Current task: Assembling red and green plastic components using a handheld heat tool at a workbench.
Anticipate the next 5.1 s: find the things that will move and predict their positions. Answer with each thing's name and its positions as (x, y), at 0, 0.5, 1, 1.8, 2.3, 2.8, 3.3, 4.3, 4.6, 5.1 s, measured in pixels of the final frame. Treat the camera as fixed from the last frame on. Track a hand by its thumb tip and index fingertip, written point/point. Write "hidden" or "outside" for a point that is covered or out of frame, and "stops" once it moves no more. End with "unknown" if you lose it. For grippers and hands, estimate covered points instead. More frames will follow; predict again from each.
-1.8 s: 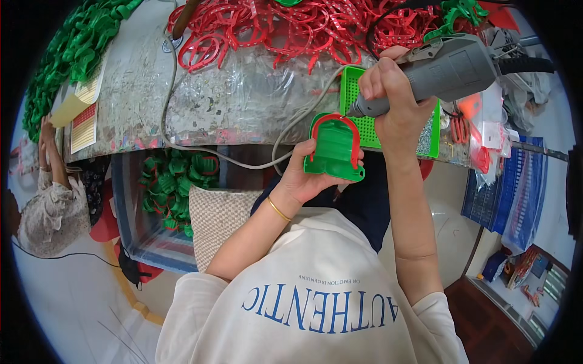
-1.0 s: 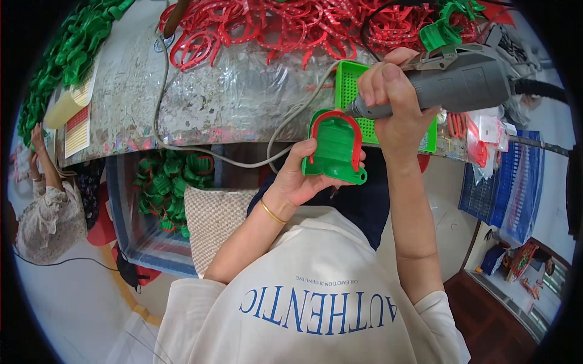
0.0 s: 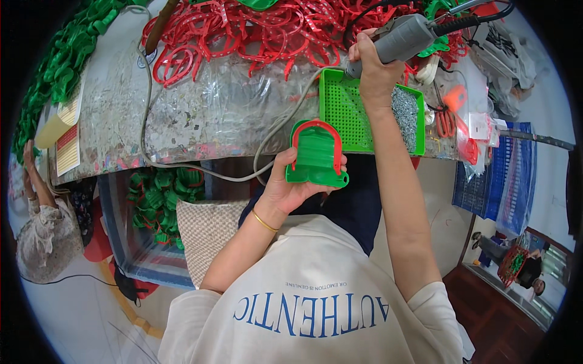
grey electric screwdriver: (394, 45) (391, 43) (394, 44) (435, 122) (431, 133) (431, 139) (425, 146) (395, 40) (394, 42) (409, 45)
green plastic jaw with red rim: (316, 155) (315, 154) (314, 153) (313, 152) (317, 155) (317, 156) (316, 157) (306, 160) (304, 159) (301, 156)
right hand: (357, 35)/(363, 34) (354, 35)/(360, 33) (356, 36)/(361, 33) (392, 105)/(389, 91) (381, 122)/(381, 109) (381, 129)/(381, 115) (372, 134)/(373, 133) (356, 34)/(362, 33) (356, 36)/(360, 36) (368, 32)/(373, 30)

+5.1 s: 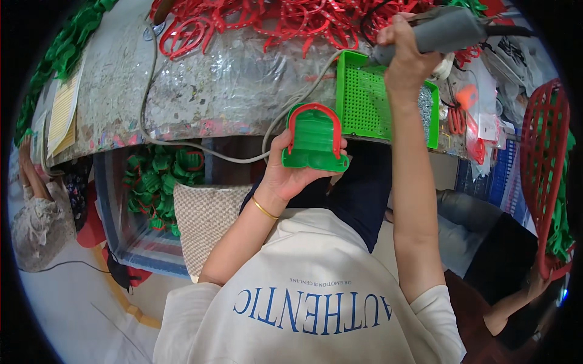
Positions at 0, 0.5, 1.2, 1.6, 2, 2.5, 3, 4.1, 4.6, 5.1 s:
grey electric screwdriver: (433, 36) (418, 123) (400, 142) (394, 154) (410, 146) (495, 63) (500, 24) stops
green plastic jaw with red rim: (315, 138) (318, 149) (320, 158) (318, 160) (326, 156) (306, 157) (166, 193) hidden hidden hidden
green plastic jaw shell: hidden hidden hidden hidden hidden (373, 104) (373, 104) (308, 190) (287, 176) (266, 146)
left hand: (283, 124)/(331, 124) (288, 133)/(331, 127) (293, 141)/(335, 133) (295, 140)/(334, 134) (297, 135)/(336, 132) (270, 144)/(327, 139) (149, 196)/(163, 179) (275, 152)/(328, 155) (255, 159)/(292, 138) (234, 142)/(280, 119)
right hand: (395, 18)/(399, 17) (358, 95)/(356, 75) (341, 116)/(339, 99) (330, 128)/(330, 117) (344, 123)/(345, 110) (479, 45)/(467, 23) (443, 87)/(457, 70) (308, 141)/(303, 130) (296, 18)/(315, 5) (311, 20)/(318, 2)

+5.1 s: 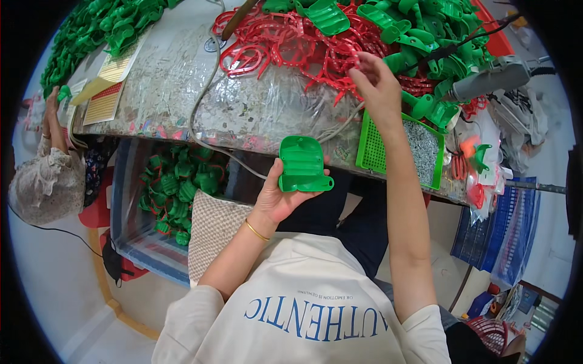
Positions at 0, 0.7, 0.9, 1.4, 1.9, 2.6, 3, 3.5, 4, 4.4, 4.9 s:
green plastic jaw shell: (303, 165) (355, 169) (368, 179) (378, 177) (372, 177) (369, 175) (369, 174) (379, 179) (379, 185) stops
red U-shaped plastic teeth piece: (344, 56) (357, 157) (367, 169) (371, 168) (366, 168) (364, 167) (366, 166) (377, 174) (384, 181) (383, 179) (379, 178)
left hand: (275, 158)/(312, 148) (325, 147)/(360, 151) (342, 158)/(369, 164) (351, 155)/(378, 161) (344, 155)/(374, 163) (341, 154)/(372, 163) (344, 152)/(374, 159) (370, 178)/(362, 142) (366, 181)/(365, 148) (369, 187)/(368, 150) (376, 199)/(368, 153)
right hand: (351, 70)/(357, 56) (368, 151)/(368, 136) (386, 177)/(393, 162) (408, 151)/(408, 139) (414, 135)/(415, 124) (401, 134)/(405, 119) (415, 143)/(414, 133) (388, 184)/(391, 181) (390, 177)/(388, 176) stops

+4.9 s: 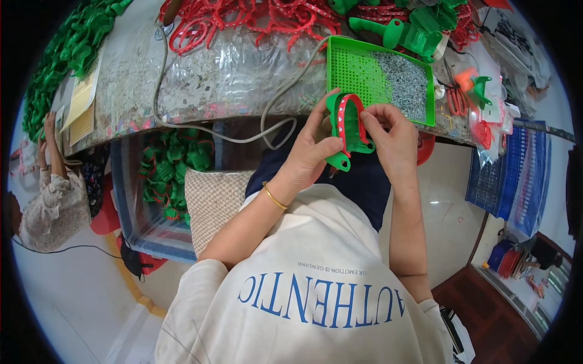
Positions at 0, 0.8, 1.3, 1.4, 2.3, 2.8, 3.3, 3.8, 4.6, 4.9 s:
grey electric screwdriver: outside outside outside outside (403, 30) (402, 32) (410, 31) (419, 30) (414, 33) (427, 31)
green plastic jaw shell: (346, 129) (331, 137) (337, 143) (339, 140) (332, 120) stops
red U-shaped plastic teeth piece: (353, 118) (333, 120) (340, 124) (342, 121) (332, 102) stops
left hand: (344, 141)/(335, 93) (309, 127)/(338, 106) (315, 132)/(346, 113) (319, 129)/(351, 114) (306, 108)/(349, 110) (304, 107)/(349, 111) (305, 107)/(350, 109) stops
right hand: (366, 115)/(366, 115) (363, 124)/(367, 117) outside (469, 6)/outside (368, 22)/(372, 19) (367, 26)/(372, 23) (375, 21)/(381, 18) (374, 22)/(374, 12) (370, 24)/(370, 15) (388, 19)/(388, 11)

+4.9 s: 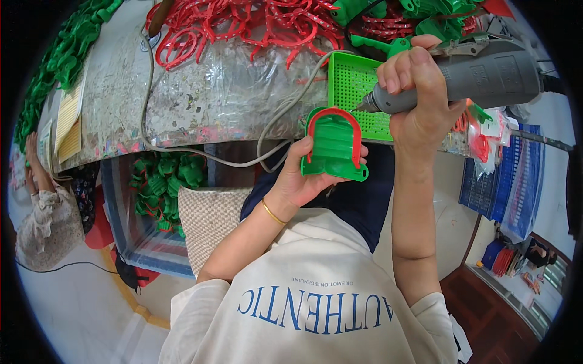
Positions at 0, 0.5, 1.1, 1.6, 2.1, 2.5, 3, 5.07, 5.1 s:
grey electric screwdriver: (463, 81) (469, 86) (472, 83) (441, 76) (429, 76) (436, 76) (448, 83) (430, 111) (428, 111)
green plastic jaw shell: (333, 146) (318, 131) (326, 125) (329, 148) (331, 147) (330, 146) (333, 151) (313, 150) (313, 150)
red U-shaped plastic teeth piece: (334, 125) (317, 106) (325, 102) (330, 126) (332, 126) (332, 125) (334, 132) (314, 128) (314, 128)
left hand: (309, 131)/(352, 132) (283, 119)/(334, 101) (297, 112)/(337, 97) (301, 134)/(348, 131) (304, 133)/(348, 131) (304, 132)/(350, 131) (310, 139)/(352, 136) (282, 139)/(328, 131) (282, 139)/(328, 131)
right hand: (413, 52)/(412, 38) (422, 61)/(419, 51) (433, 57)/(430, 47) (402, 59)/(406, 55) (393, 60)/(397, 57) (398, 57)/(402, 53) (395, 59)/(395, 46) (388, 95)/(394, 88) (389, 95)/(395, 88)

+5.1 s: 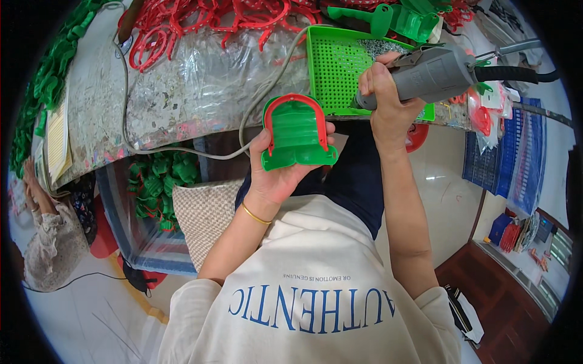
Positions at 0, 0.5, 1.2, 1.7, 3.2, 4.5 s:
grey electric screwdriver: (421, 79) (420, 77) (442, 113) (436, 116) (435, 69) (443, 122)
green plastic jaw shell: (297, 134) (297, 134) (302, 134) (302, 134) (316, 148) (317, 146)
red U-shaped plastic teeth piece: (295, 110) (295, 111) (299, 113) (299, 112) (317, 127) (315, 123)
left hand: (260, 125)/(312, 112) (261, 125)/(313, 113) (271, 128)/(317, 113) (271, 128)/(317, 113) (283, 135)/(323, 110) (279, 129)/(331, 124)
right hand: (374, 66)/(380, 57) (376, 64)/(380, 57) (384, 88)/(381, 68) (378, 92)/(377, 72) (393, 54)/(399, 48) (375, 102)/(371, 70)

